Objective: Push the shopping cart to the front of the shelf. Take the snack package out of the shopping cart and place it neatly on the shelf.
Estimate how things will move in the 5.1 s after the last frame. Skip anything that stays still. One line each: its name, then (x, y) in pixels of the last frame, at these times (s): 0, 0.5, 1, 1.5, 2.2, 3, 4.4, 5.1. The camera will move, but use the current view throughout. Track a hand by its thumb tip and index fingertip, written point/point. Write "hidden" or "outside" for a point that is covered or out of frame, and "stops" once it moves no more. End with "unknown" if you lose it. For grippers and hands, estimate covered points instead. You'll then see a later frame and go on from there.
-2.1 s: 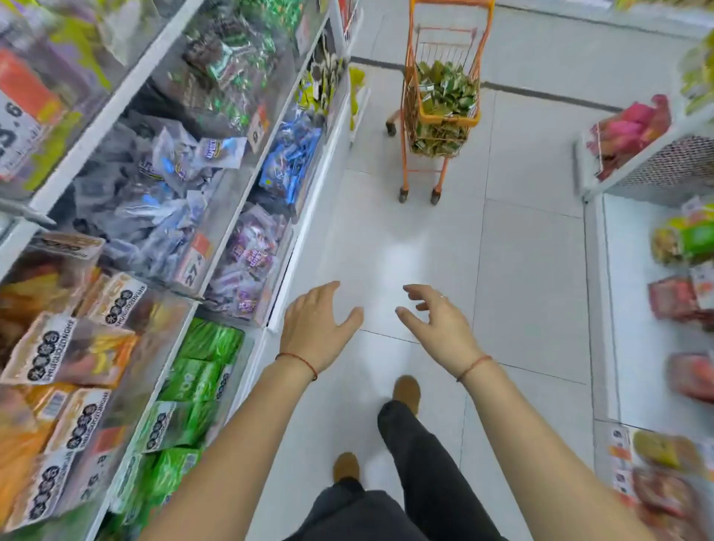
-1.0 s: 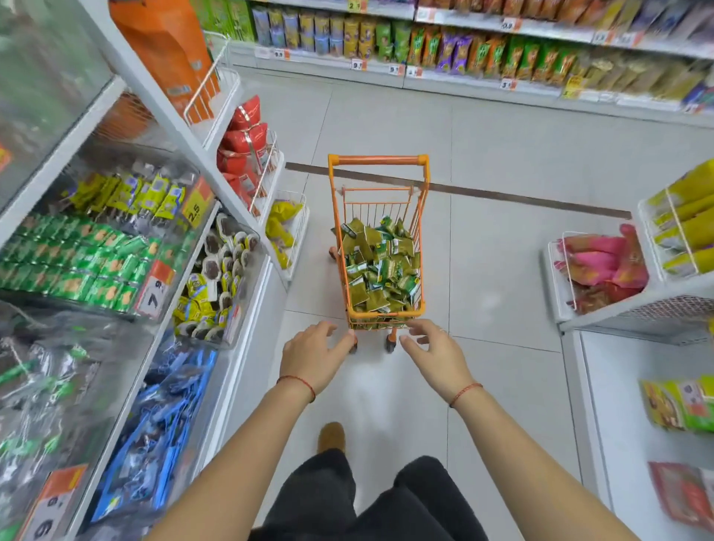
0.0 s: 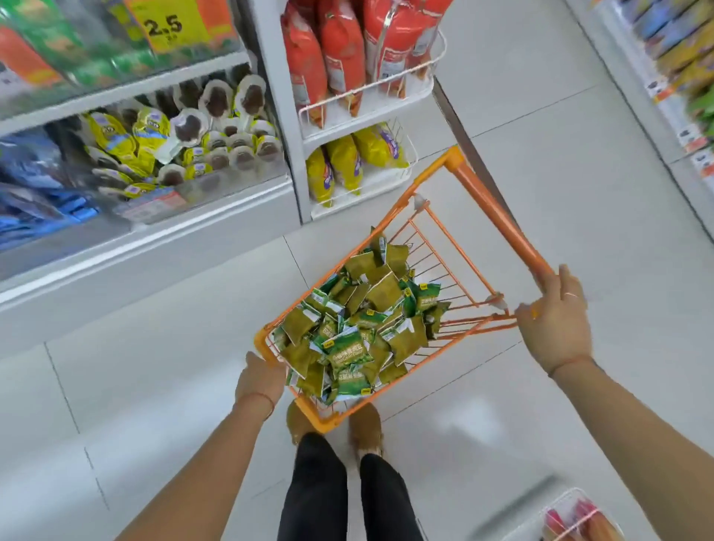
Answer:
small orange shopping cart: (390, 296) (399, 295) (361, 326) (284, 359) (166, 445) outside outside outside
left hand: (279, 360)/(255, 357) (302, 390)/(301, 400) (214, 427)/(215, 433) (88, 482)/(115, 447) outside outside outside outside
right hand: (525, 304)/(547, 267) (506, 332)/(515, 301) (429, 415)/(433, 387) (272, 512)/(290, 477) outside outside outside outside

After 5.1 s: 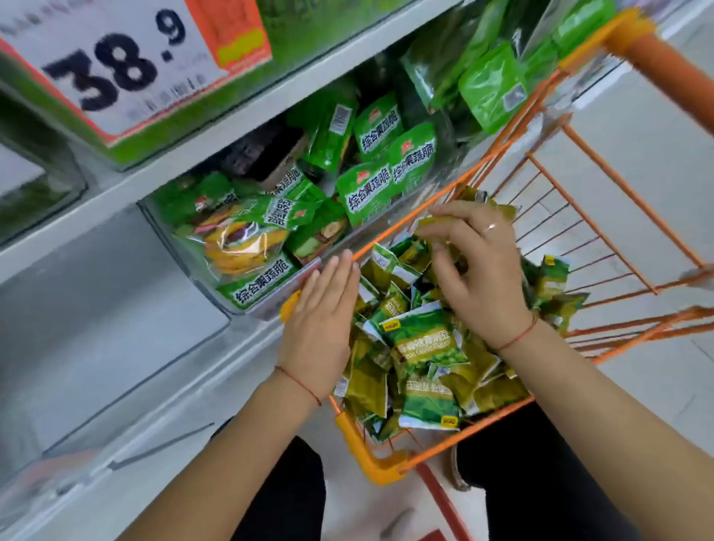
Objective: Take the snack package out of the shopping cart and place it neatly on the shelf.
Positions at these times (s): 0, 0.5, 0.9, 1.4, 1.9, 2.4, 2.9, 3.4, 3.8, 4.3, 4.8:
small orange shopping cart: (502, 290) (442, 299) stops
stack of green garlic pea packets: (424, 338) (424, 338) (424, 338) (329, 443) (329, 411) (321, 414) (428, 373) (393, 393) (334, 426) (318, 414) (318, 405)
left hand: (320, 335)/(349, 267) (281, 393)/(300, 347) (290, 418)/(301, 388) (352, 468)/(319, 413) (306, 421)/(273, 389) (325, 411)/(317, 383) (408, 480)/(390, 422) (369, 503)/(350, 450) (337, 470)/(331, 446) (315, 442)/(269, 424) (226, 427)/(230, 415)
right hand: (438, 235)/(421, 228) (396, 379)/(402, 332) (415, 405)/(406, 401) (375, 398)/(391, 385) (352, 389)/(361, 378) (323, 437)/(312, 411) (423, 374)/(411, 345) (383, 431)/(403, 321) (329, 420)/(340, 346) (348, 412)/(348, 341) (335, 424)/(375, 331)

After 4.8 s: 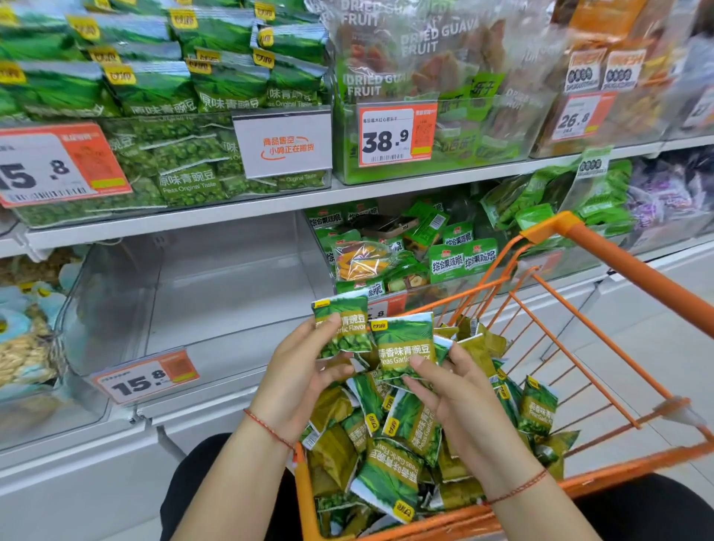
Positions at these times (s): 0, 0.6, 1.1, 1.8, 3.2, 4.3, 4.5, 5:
stack of green garlic pea packets: (399, 346) (369, 341) (234, 333) (153, 295) (156, 287) (166, 286) stops
stack of green garlic pea packets: hidden hidden hidden hidden hidden (375, 388) (378, 384) (358, 364)
left hand: (345, 320)/(347, 318) (357, 333)/(371, 334) (221, 325)/(243, 325) (139, 292)/(153, 293) (162, 319)/(161, 339) (382, 386)/(362, 355) (384, 378)/(370, 372) (344, 337)/(348, 348)
right hand: (411, 358)/(443, 332) (381, 362)/(370, 328) (271, 324)/(253, 324) (150, 303)/(145, 290) (170, 280)/(194, 266) (406, 418)/(405, 384) (401, 432)/(400, 354) (396, 392)/(392, 372)

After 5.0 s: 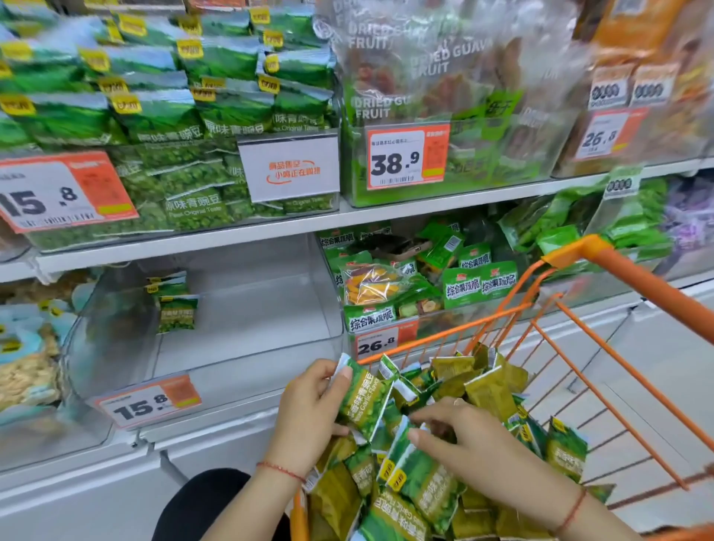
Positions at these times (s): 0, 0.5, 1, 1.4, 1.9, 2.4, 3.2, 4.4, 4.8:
stack of green garlic pea packets: (363, 396) (350, 375) (391, 398) (407, 401) (467, 392) (461, 387) (380, 385) (205, 348) (191, 323)
left hand: (349, 366)/(353, 377) (343, 393)/(340, 368) (376, 373)/(377, 360) (405, 366)/(381, 351) (440, 458)/(409, 419) (382, 390)/(379, 373) (369, 370)/(387, 371) (187, 336)/(212, 328) (169, 354)/(154, 352)
right hand: (402, 430)/(399, 405) (412, 394)/(434, 407) (411, 367)/(405, 374) (390, 399)/(400, 370) (453, 387)/(468, 351) (453, 374)/(496, 351) (396, 375)/(404, 352) (202, 364)/(206, 343) (184, 326)/(191, 322)

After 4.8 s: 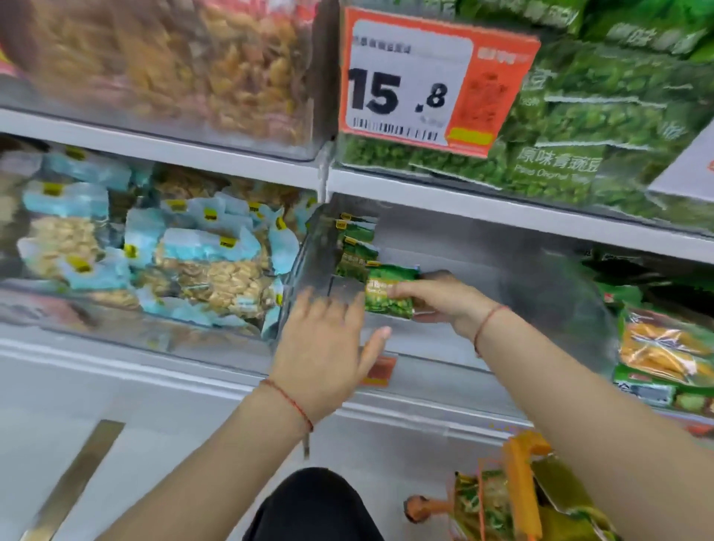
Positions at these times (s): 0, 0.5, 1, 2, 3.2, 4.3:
stack of green garlic pea packets: (390, 290) (349, 270) (349, 264) stops
left hand: (380, 326)/(350, 309) (370, 317)/(347, 326) (370, 316)/(346, 330) (373, 321)/(357, 334) outside/(649, 508) outside
right hand: (383, 291)/(389, 289) (340, 281)/(354, 257) (340, 265)/(360, 260) (394, 277)/(388, 270) outside outside

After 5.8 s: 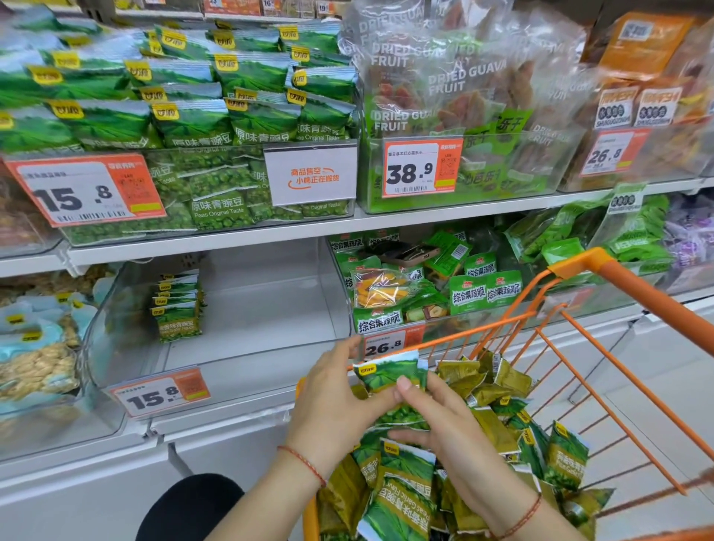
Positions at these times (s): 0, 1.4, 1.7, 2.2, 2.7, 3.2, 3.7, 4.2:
stack of green garlic pea packets: (393, 388) (205, 327) (198, 330) (175, 334) (176, 339) stops
left hand: (407, 380)/(372, 325) (161, 338)/(167, 335) (178, 378)/(175, 364) (178, 381)/(175, 368) (179, 383)/(176, 368) (178, 386)/(173, 370) (230, 374)/(226, 339) (384, 409)/(395, 381)
right hand: (400, 369)/(420, 357) (192, 341)/(199, 318) (185, 339)/(195, 323) (171, 338)/(188, 338) (161, 337)/(170, 329) (164, 348)/(191, 342) (307, 366)/(303, 370) (431, 378)/(428, 358)

